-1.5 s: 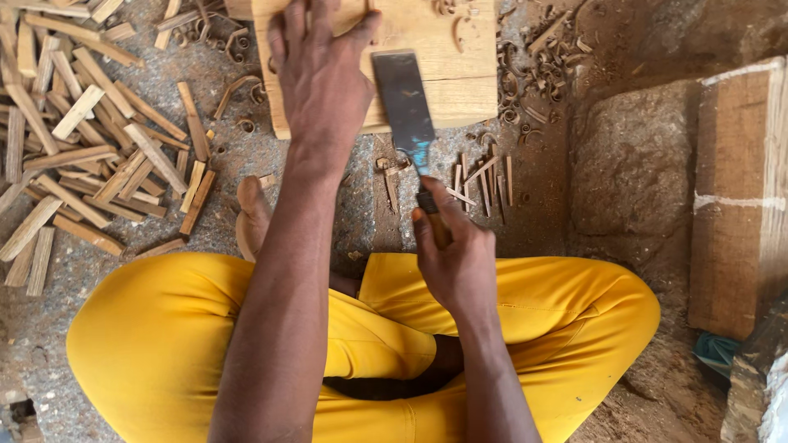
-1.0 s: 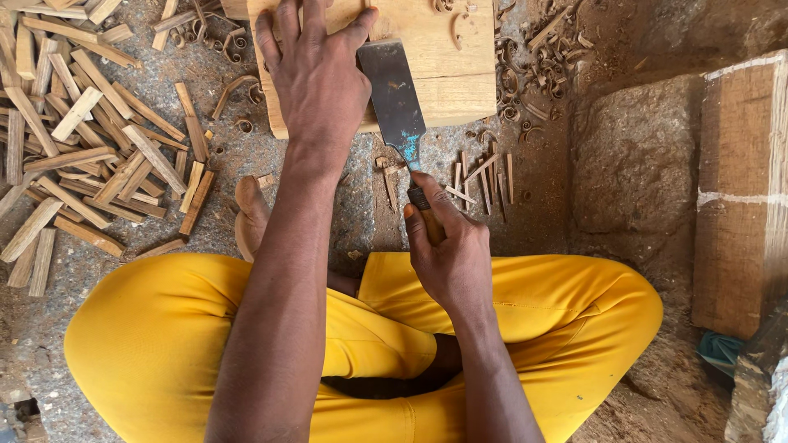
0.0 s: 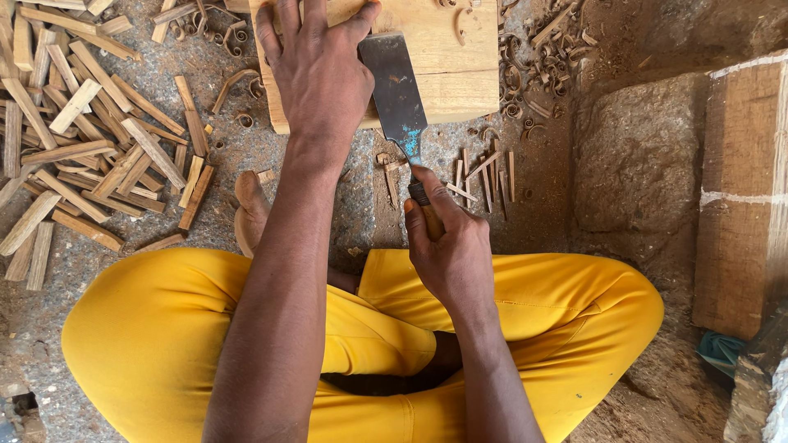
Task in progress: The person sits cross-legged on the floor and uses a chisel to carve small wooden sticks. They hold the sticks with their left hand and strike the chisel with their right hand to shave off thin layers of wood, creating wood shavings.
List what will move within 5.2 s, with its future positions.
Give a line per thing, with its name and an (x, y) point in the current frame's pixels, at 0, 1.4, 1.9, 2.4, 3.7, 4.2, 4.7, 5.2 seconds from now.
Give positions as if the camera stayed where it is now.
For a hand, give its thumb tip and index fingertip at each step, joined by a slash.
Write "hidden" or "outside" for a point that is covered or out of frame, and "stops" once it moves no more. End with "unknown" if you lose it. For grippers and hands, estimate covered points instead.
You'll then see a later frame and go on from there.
wide chisel with wooden handle: (411, 141) (436, 113) (433, 149) (422, 155) (390, 100) (439, 146) (433, 150) (424, 153)
thin pale wooden stick: hidden (357, 3) (368, 1) (380, 6) hidden outside (375, 3) (381, 17)
left hand: (347, 57)/(369, 8) (366, 63)/(379, 19) (361, 46)/(362, 19) (347, 54)/(375, 25) (356, 77)/(373, 32) (366, 41)/(372, 16) (372, 46)/(372, 19) (365, 42)/(376, 12)
right hand: (411, 203)/(417, 170) (425, 173)/(438, 142) (421, 213)/(437, 177) (419, 218)/(429, 187) (385, 163)/(394, 127) (428, 208)/(445, 175) (425, 215)/(438, 179) (419, 215)/(431, 181)

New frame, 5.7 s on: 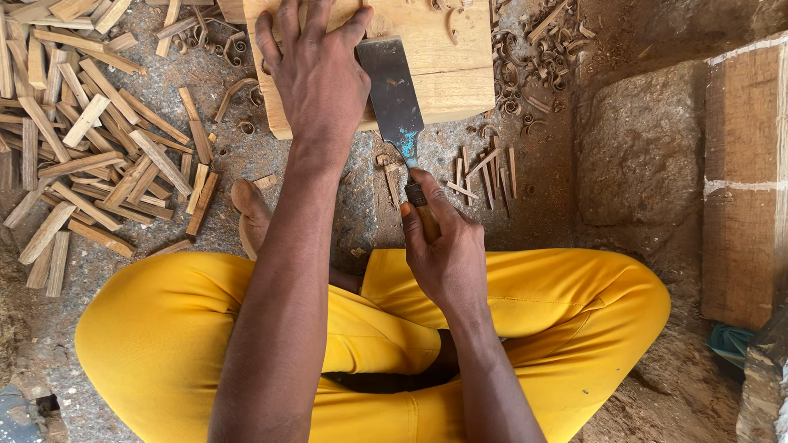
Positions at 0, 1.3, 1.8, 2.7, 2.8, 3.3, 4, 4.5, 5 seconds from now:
wide chisel with wooden handle: (408, 145) (397, 140) (385, 80) (409, 144) (410, 144) (407, 142) (388, 100) (436, 114) (412, 145)
thin pale wooden stick: (363, 5) (339, 1) (339, 1) (362, 7) (363, 8) (360, 10) (362, 18) (364, 25) (361, 6)
left hand: (347, 56)/(363, 14) (363, 73)/(379, 51) (356, 59)/(373, 28) (347, 65)/(364, 23) (348, 60)/(363, 21) (344, 63)/(363, 21) (341, 62)/(370, 15) (335, 56)/outside (343, 64)/(361, 15)
right hand: (406, 209)/(416, 175) (397, 203)/(404, 163) (377, 154)/(390, 117) (411, 206)/(419, 173) (411, 206)/(418, 173) (410, 202)/(413, 166) (389, 160)/(395, 122) (430, 175)/(437, 145) (412, 205)/(421, 171)

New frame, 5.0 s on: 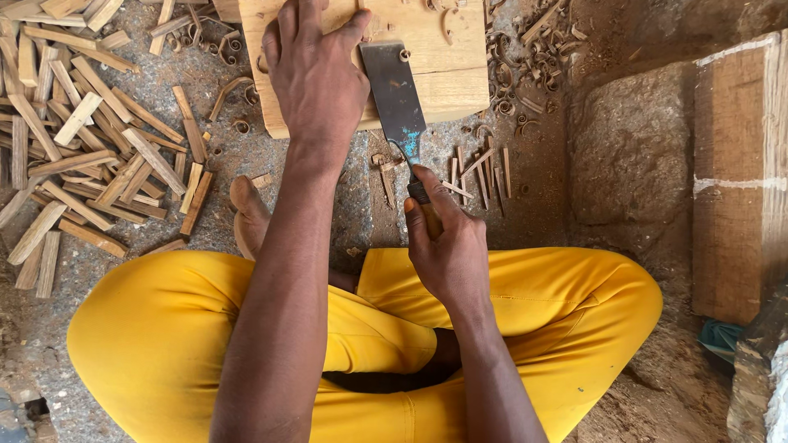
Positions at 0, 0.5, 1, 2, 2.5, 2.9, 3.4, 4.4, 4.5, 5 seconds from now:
wide chisel with wooden handle: (410, 143) (403, 135) (388, 109) (427, 146) (420, 141) (415, 139) (397, 123) (426, 141) (419, 142) (424, 134)
thin pale wooden stick: (361, 6) hidden hidden (354, 8) (357, 10) (359, 7) (359, 8) (354, 9) (352, 10) (364, 39)
left hand: (341, 64)/(359, 16) (341, 60)/(359, 15) (348, 86)/(375, 51) (356, 50)/(362, 21) (334, 49)/(357, 23) (340, 62)/(356, 16) (342, 60)/(367, 28) (332, 55)/(363, 29) (334, 53)/(363, 29) (347, 46)/(361, 25)
right hand: (410, 203)/(419, 168) (408, 199)/(411, 164) (387, 171)/(394, 137) (423, 201)/(437, 175) (415, 200)/(428, 171) (415, 201)/(423, 170) (402, 181)/(402, 152) (421, 198)/(433, 170) (419, 199)/(429, 172) (425, 186)/(432, 159)

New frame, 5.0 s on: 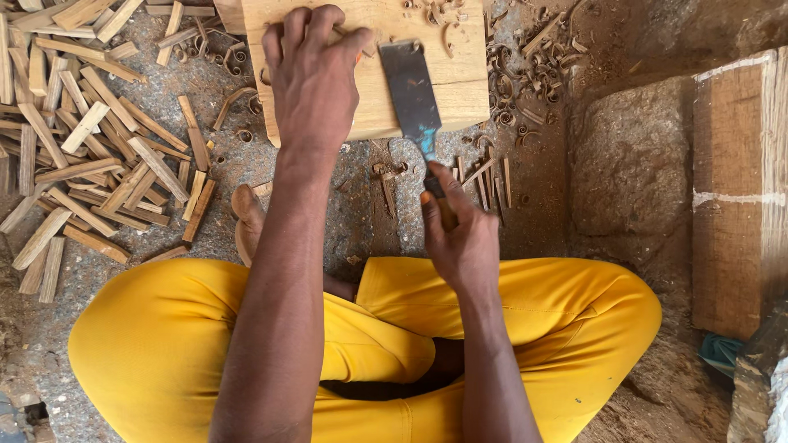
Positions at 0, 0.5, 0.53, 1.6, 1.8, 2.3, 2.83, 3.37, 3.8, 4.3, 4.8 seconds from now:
wide chisel with wooden handle: (426, 139) (439, 134) (436, 136) (424, 140) (423, 139) (419, 143) (418, 141) (431, 144) (610, 165) (579, 154) (534, 152)
thin pale wooden stick: (366, 47) (361, 33) (359, 35) (359, 49) (352, 56) (358, 66) (354, 65) (380, 79) (468, 163) (473, 195) (479, 229)
left hand: (349, 54)/(363, 33) (361, 26)/(368, 9) (357, 28)/(364, 9) (360, 39)/(350, 5) (351, 43)/(344, 6) (363, 50)/(353, 21) (357, 49)/(351, 20) (394, 59)/(381, 36) (487, 171)/(479, 171) (491, 188)/(468, 191) (354, 77)/(358, 68)
right hand: (427, 191)/(434, 164) (465, 189)/(450, 154) (465, 188)/(448, 153) (447, 185)/(433, 151) (445, 187)/(432, 152) (439, 190)/(425, 155) (438, 187)/(425, 153) (458, 194)/(445, 157) (619, 220)/(614, 174) (595, 205)/(582, 164) (548, 210)/(535, 162)

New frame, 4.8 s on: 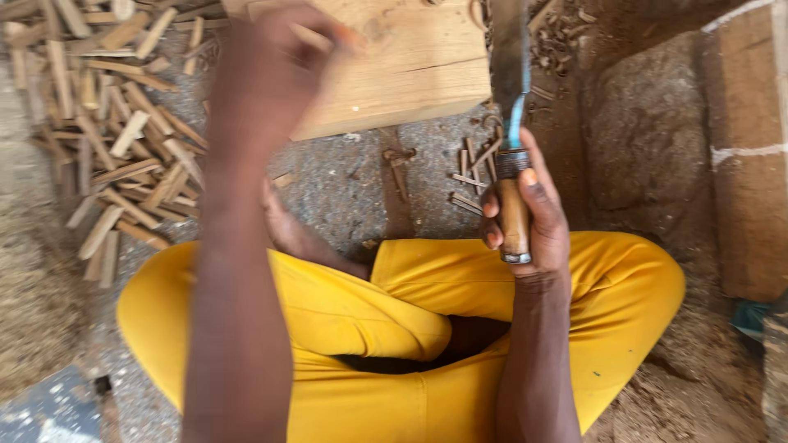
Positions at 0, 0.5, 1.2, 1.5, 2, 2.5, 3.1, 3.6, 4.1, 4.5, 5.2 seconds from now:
wide chisel with wooden handle: (515, 119) (435, 136) (427, 139) (421, 134) (419, 127) (418, 127) (416, 123) (417, 121) (410, 122) (430, 121) (420, 121)
short brown wooden stick: (211, 146) (211, 146) (279, 88) (326, 49) (337, 36) (352, 31) (349, 22) (346, 14) outside (360, 1) (355, 5)
left hand: (330, 59)/(334, 50) (170, 98)/(160, 101) (215, 90)/(202, 78) (321, 45)/(340, 24) (341, 30)/(345, 4) (344, 24)/outside (338, 7)/outside (352, 34)/(345, 8) (349, 34)/(346, 12) (352, 35)/(356, 7) (345, 44)/(352, 18)
right hand: (529, 174)/(521, 131) (463, 177)/(445, 145) (449, 175)/(434, 144) (445, 172)/(430, 143) (442, 168)/(429, 137) (441, 166)/(428, 137) (439, 161)/(426, 134) (442, 159)/(428, 133) (424, 169)/(424, 139) (429, 178)/(445, 143) (418, 185)/(431, 141)

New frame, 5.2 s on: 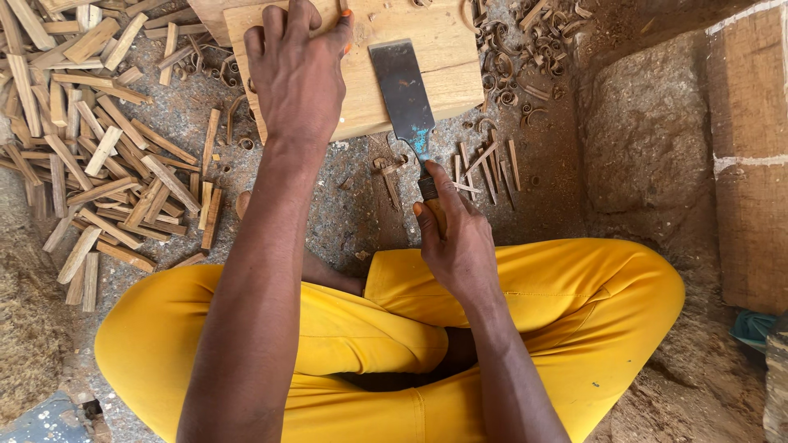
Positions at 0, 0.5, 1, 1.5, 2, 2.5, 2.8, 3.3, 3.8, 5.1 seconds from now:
wide chisel with wooden handle: (419, 140) (396, 140) (386, 142) (385, 142) (381, 145) (344, 60) (327, 43) (445, 96) (402, 149) (413, 125)
short brown wooden stick: (345, 12) (346, 12) (343, 15) (344, 17) (344, 15) (336, 16) (336, 16) (336, 16) (342, 22) (325, 19)
left hand: (336, 55)/(342, 26) (335, 62)/(343, 26) (339, 59)/(342, 24) (340, 59)/(341, 21) (328, 56)/(346, 20) (363, 87)/(354, 57) (354, 65)/(357, 45) (293, 33)/(303, 13) (311, 59)/(335, 15) (332, 54)/(327, 16)
right hand: (418, 208)/(431, 161) (401, 209)/(408, 162) (394, 208)/(401, 163) (393, 209)/(399, 163) (387, 206)/(393, 161) (371, 188)/(380, 147) (359, 166)/(357, 124) (428, 166)/(447, 129) (405, 208)/(415, 172) (413, 184)/(420, 156)

